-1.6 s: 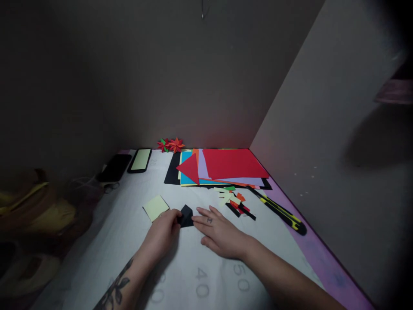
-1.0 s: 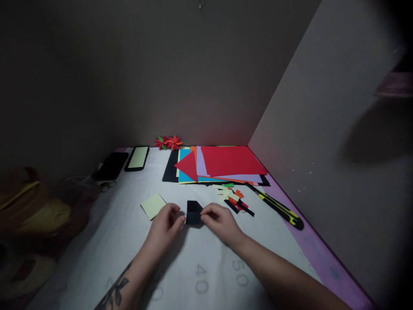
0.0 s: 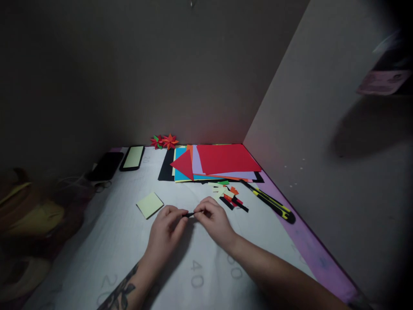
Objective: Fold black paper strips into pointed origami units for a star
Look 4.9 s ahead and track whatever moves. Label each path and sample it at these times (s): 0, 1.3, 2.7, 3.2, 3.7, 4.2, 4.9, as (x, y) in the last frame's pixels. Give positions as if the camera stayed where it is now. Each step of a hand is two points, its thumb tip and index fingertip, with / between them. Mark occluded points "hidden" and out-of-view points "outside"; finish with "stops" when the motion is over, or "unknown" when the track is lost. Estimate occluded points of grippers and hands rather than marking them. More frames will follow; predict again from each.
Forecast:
small folded black paper: (190, 214) (190, 221) (191, 221) (192, 223) (193, 223) (194, 224) (184, 216)
left hand: (185, 218)/(188, 213) (181, 218)/(182, 226) (188, 217)/(188, 231) (189, 216)/(192, 233) (189, 217)/(186, 237) (190, 218)/(188, 238) (185, 215)/(181, 213)
right hand: (197, 213)/(194, 214) (198, 214)/(201, 218) (200, 219)/(193, 212) (202, 221)/(193, 216) (200, 222)/(194, 215) (201, 221)/(194, 215) (193, 228)/(195, 223)

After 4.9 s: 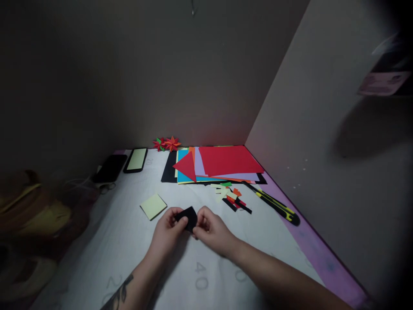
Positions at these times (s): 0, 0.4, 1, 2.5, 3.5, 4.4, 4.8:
left hand: (189, 217)/(185, 215) (184, 218)/(178, 196) (183, 234)/(192, 232) (185, 246)/(198, 226) (189, 248)/(197, 231) (187, 245)/(196, 233) (185, 246)/(196, 231)
right hand: (196, 230)/(199, 225) (196, 227)/(188, 229) (195, 225)/(192, 227) (191, 213)/(193, 214) stops

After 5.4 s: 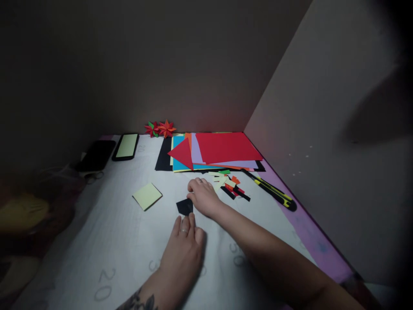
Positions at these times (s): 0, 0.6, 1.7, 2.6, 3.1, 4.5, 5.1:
left hand: (195, 239)/(196, 231) (198, 240)/(200, 235) (179, 210)/(185, 208) (185, 205)/(184, 209) stops
right hand: (188, 194)/(189, 191) (203, 213)/(189, 215) (204, 215)/(191, 221) (203, 220)/(189, 225) (202, 221)/(189, 224) (201, 217)/(190, 218) (205, 219)/(190, 220)

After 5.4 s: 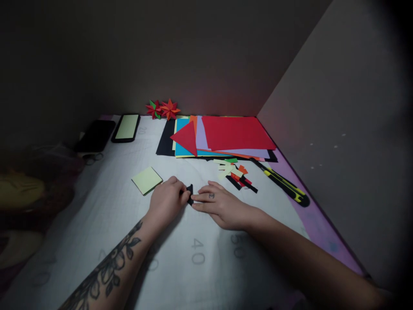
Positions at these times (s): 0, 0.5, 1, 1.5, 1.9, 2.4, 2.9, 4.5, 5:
small folded black paper: (190, 194) (190, 194) (189, 193) (189, 193) (188, 194) (186, 193) (185, 192) (183, 196) (182, 182)
left hand: (186, 191)/(185, 195) (186, 191)/(185, 195) (186, 191)/(184, 194) (186, 191)/(184, 195) (181, 189)/(181, 186) (175, 187)/(179, 184) (175, 192)/(179, 190) (177, 192)/(182, 189) (175, 187)/(175, 190)
right hand: (209, 210)/(191, 211) (211, 210)/(191, 210) (209, 213)/(191, 211) (206, 212)/(189, 210) (207, 214)/(189, 211) (205, 217)/(188, 212) (203, 220)/(186, 210) unknown

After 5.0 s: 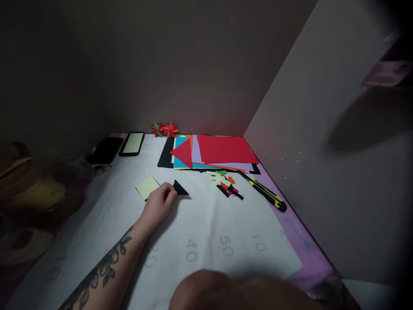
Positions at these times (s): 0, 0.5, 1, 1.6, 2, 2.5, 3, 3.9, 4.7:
small folded black paper: (180, 189) (175, 185) (187, 201) (183, 203) (183, 200) (184, 200) (183, 199) (184, 204) (187, 200)
left hand: (174, 193)/(174, 196) (173, 189)/(170, 187) (178, 201)/(184, 202) (179, 202)/(183, 201) (186, 204)/(184, 206) (188, 203)/(185, 207) (188, 204)/(183, 207) (185, 199)/(184, 205) (172, 191)/(174, 194)

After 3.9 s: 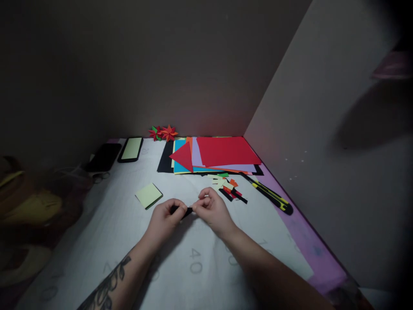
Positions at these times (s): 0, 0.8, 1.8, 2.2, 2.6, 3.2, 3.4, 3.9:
left hand: (186, 206)/(186, 212) (173, 198)/(175, 201) (186, 206)/(182, 198) (187, 210)/(185, 204) (184, 209)/(184, 209) (185, 216)/(189, 220) (188, 215)/(190, 214) (188, 208)/(186, 213)
right hand: (195, 206)/(201, 198) (197, 204)/(200, 207) (195, 209)/(193, 202) (196, 207)/(195, 204) (196, 203)/(196, 204) (194, 210)/(197, 212) (196, 212)/(197, 216) (194, 210)/(193, 213)

